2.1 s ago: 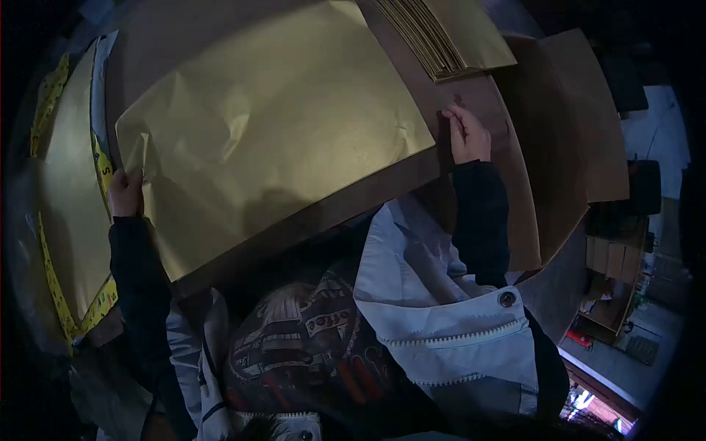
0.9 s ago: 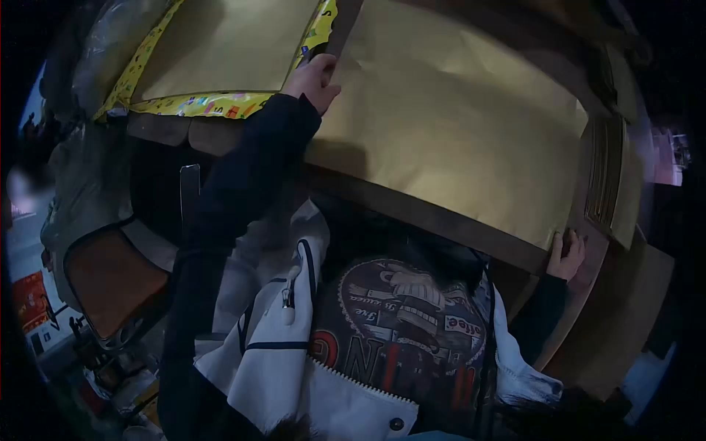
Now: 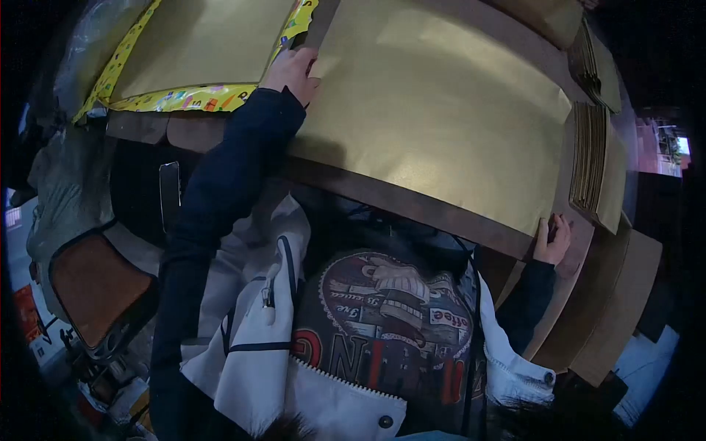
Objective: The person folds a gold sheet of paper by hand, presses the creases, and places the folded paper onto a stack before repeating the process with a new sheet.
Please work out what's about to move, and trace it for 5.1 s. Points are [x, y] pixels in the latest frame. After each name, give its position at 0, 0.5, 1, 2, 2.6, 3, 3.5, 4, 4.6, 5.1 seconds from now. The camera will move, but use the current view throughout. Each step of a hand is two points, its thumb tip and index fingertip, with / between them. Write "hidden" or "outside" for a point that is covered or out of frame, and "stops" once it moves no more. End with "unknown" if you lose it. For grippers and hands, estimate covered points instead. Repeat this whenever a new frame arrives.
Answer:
gold paper sheet: [441, 119] [448, 108] [460, 106] [439, 89] [437, 85] [445, 100] [453, 109] [457, 103] [559, 40] outside
left hand: [312, 77]/[314, 56] [427, 159]/[442, 140] [427, 163]/[444, 141] [419, 172]/[443, 151] [413, 170]/[442, 150] [427, 171]/[449, 151] [452, 53]/[454, 48] [471, 35]/[464, 25] outside unknown
right hand: [543, 221]/[557, 216] [545, 222]/[559, 216] [467, 74]/[481, 58] unknown

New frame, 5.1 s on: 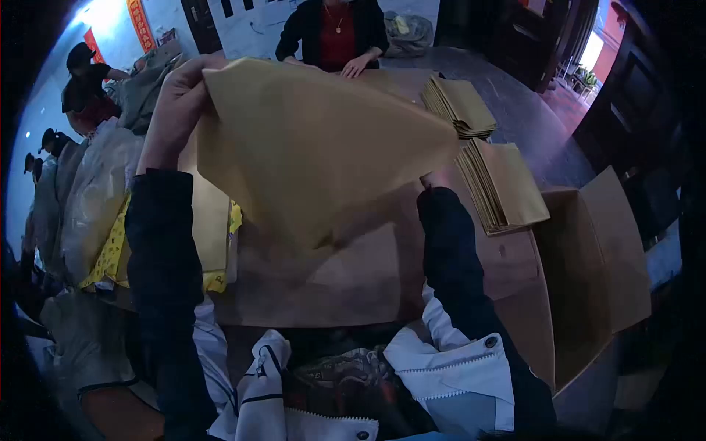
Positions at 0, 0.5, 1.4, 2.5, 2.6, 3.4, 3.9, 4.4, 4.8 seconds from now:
gold paper sheet: [314, 149] [267, 180] [361, 218] [349, 241] [351, 240] [343, 240] [350, 238] stops
left hand: [217, 75]/[231, 71] [155, 79]/[165, 66] [262, 176]/[262, 173] [278, 198]/[280, 200] [277, 197]/[279, 200] [278, 210]/[275, 217] [345, 281]/[343, 259] [351, 287]/[351, 273] [350, 287]/[352, 277]
right hand: [410, 132]/[421, 111] [390, 130]/[393, 115] [454, 148]/[450, 137] [435, 218]/[435, 211] [444, 232]/[442, 224] [400, 182]/[411, 193] [403, 178]/[412, 187] [404, 189]/[410, 193] [402, 188]/[410, 192]

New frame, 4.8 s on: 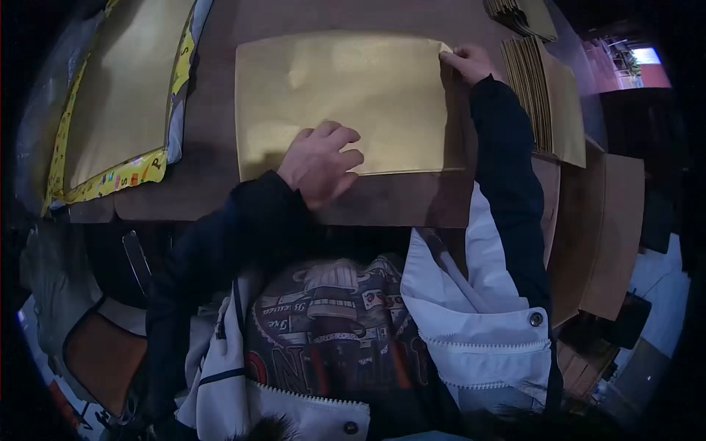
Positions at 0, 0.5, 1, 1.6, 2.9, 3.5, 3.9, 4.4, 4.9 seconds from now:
gold paper sheet: [353, 105] [329, 105] [324, 106] [334, 102] [359, 92] [345, 97] [335, 97] [349, 98] [342, 97]
left hand: [348, 176]/[354, 162] [320, 190]/[327, 178] [245, 169]/[239, 163] [247, 163]/[241, 157] [331, 158]/[335, 108] [358, 108]/[363, 73] [282, 68]/[268, 40] [261, 71]/[252, 45] [258, 66]/[250, 42]
right hand: [440, 54]/[445, 62] [383, 93]/[382, 70] [383, 91]/[383, 69] [338, 133]/[334, 115] [334, 59]/[352, 29] [405, 44]/[419, 24] [405, 42]/[418, 25] [269, 67]/[279, 36] [408, 40]/[434, 25]

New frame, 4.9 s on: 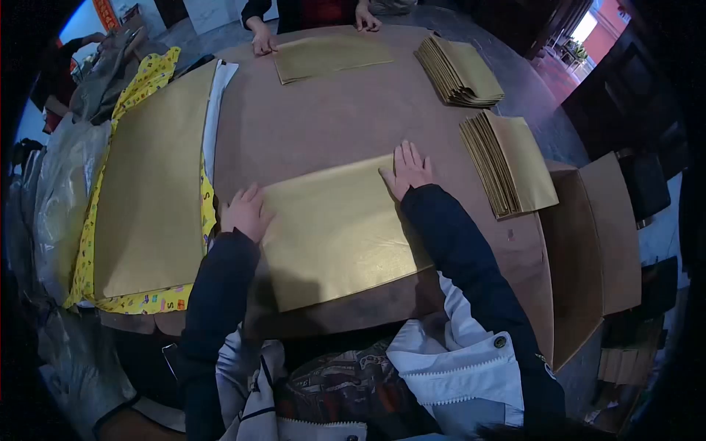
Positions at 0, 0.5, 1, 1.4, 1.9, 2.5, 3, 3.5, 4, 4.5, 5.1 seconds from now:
gold paper sheet: [342, 232] [353, 228] [341, 232] [327, 240] [335, 239] [356, 280] [362, 293] [355, 268] [356, 294] [355, 277] [353, 253]
left hand: [271, 213]/[261, 190] [361, 168]/[346, 160] [279, 194]/[268, 193] [246, 235]/[244, 216] [234, 228]/[249, 217] [278, 284]/[278, 258] [300, 316]/[309, 302] [301, 311]/[304, 293] [295, 314]/[297, 307] [291, 311]/[292, 306] [293, 290]/[284, 270]
right hand: [384, 169]/[401, 146] [385, 175]/[398, 149] [362, 225]/[364, 190] [362, 319]/[343, 271] [367, 294]/[358, 261] [409, 285]/[399, 273] [420, 292]/[412, 286] [422, 287]/[416, 278] [419, 296]/[414, 291] [419, 287]/[417, 285] [415, 274]/[424, 278]

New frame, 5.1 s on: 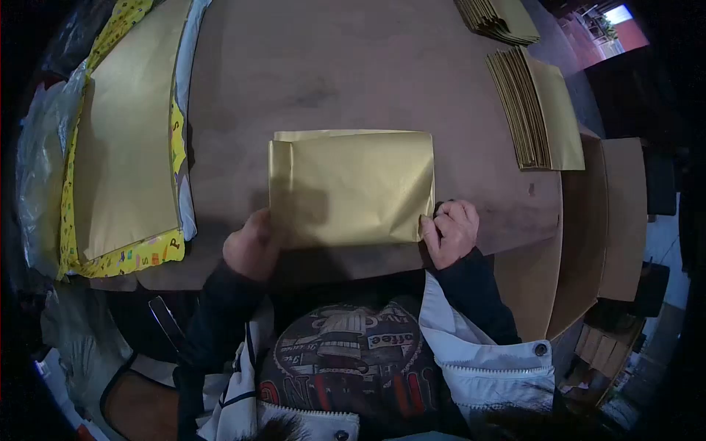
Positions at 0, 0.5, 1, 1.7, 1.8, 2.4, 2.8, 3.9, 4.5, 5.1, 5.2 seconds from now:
gold paper sheet: [353, 190] [358, 174] [364, 175] [353, 181] [352, 183] [349, 184] [357, 185] [352, 182] [339, 182] stops
left hand: [279, 234]/[268, 209] [288, 141]/[285, 113] [299, 122]/[296, 115] [291, 133]/[287, 123] [288, 135]/[285, 124] [287, 132]/[282, 127] [286, 127]/[281, 123] unknown
right hand: [427, 221]/[436, 227] [430, 221]/[437, 227] [430, 223]/[436, 227] [388, 156]/[389, 131] [389, 161]/[387, 135] [395, 165]/[392, 138] [412, 170]/[400, 157] [394, 171]/[392, 142] [324, 192]/[321, 136] [324, 181]/[325, 132] [326, 179]/[326, 132]

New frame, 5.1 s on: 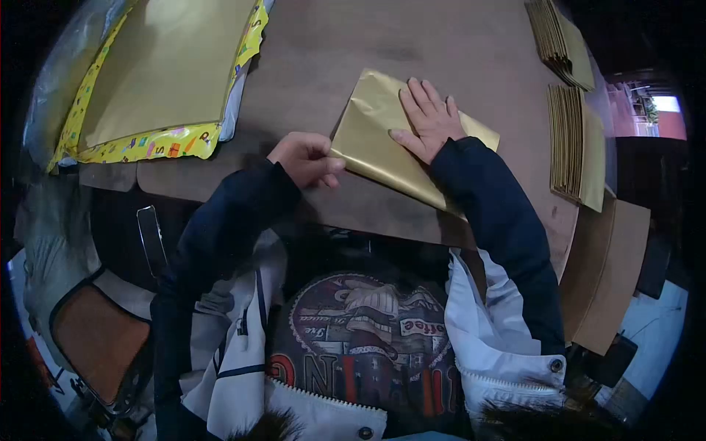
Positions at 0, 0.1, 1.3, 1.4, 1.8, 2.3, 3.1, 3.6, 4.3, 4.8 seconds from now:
left hand: [338, 163]/[339, 166] [343, 162]/[342, 163] [358, 147]/[364, 139] [362, 148]/[372, 134] [347, 164]/[334, 158] [409, 89]/[410, 68] [325, 161]/[325, 145] [337, 147]/[348, 159] [412, 111]/[412, 84] [397, 220]/[408, 164]

